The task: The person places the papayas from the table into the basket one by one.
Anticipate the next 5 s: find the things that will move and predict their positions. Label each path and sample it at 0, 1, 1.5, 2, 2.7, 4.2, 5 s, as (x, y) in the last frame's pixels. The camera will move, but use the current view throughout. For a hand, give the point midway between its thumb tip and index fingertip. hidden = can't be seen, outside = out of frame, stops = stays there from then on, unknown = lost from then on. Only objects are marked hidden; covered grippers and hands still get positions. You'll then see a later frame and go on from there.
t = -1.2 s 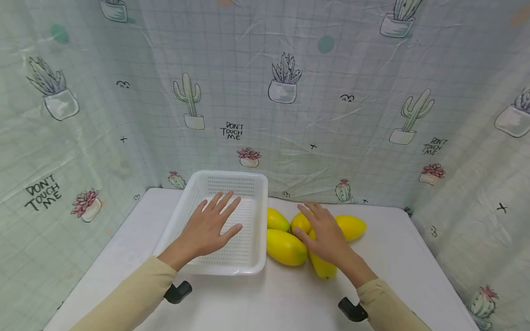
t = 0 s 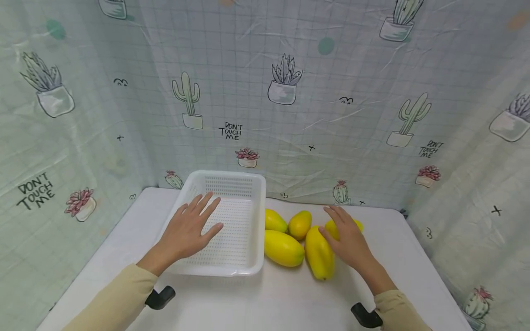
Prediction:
left hand: (217, 213) (202, 213) (194, 214) unknown

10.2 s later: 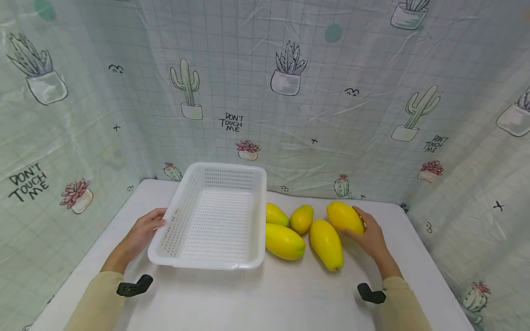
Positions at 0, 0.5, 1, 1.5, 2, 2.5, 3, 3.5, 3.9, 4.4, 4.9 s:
large yellow papaya: (345, 219) (343, 213) (339, 210) (330, 210) (324, 210) (321, 209) (318, 208) (314, 207) (309, 208) (302, 210) (294, 210)
right hand: (347, 217) (346, 213) (340, 210) (331, 210) (326, 209) (322, 209) (320, 208) (316, 208) (310, 208) (303, 209) (294, 209)

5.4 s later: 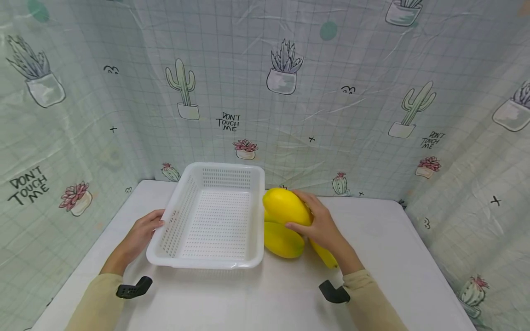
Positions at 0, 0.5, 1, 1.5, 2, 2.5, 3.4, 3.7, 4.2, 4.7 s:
large yellow papaya: (287, 208) (282, 210) (277, 211) (271, 215) (263, 220) (258, 221) (249, 226) (245, 229) (239, 231) (235, 232)
right hand: (287, 207) (283, 209) (278, 211) (271, 214) (262, 219) (257, 221) (248, 226) (244, 229) (237, 231) (233, 232)

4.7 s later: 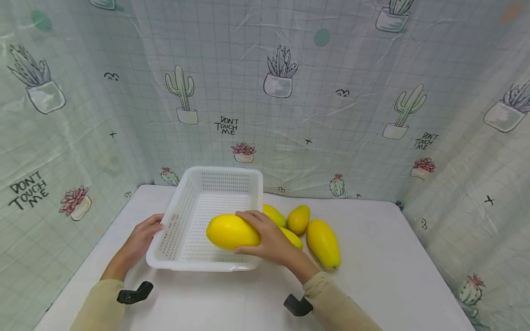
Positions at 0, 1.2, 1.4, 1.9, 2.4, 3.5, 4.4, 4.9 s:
large yellow papaya: (234, 233) (221, 246) stops
right hand: (232, 233) (232, 237) (234, 236) (240, 232) (247, 230) (263, 229) (267, 233) (268, 235)

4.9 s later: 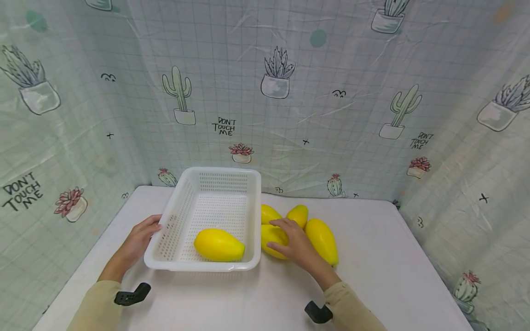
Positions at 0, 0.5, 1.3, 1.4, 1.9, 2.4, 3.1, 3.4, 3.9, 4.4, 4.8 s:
right hand: (266, 235) (268, 237) (272, 240) (271, 241) (271, 243) (270, 243) (272, 242) (272, 241) (273, 239) (275, 234) (277, 231)

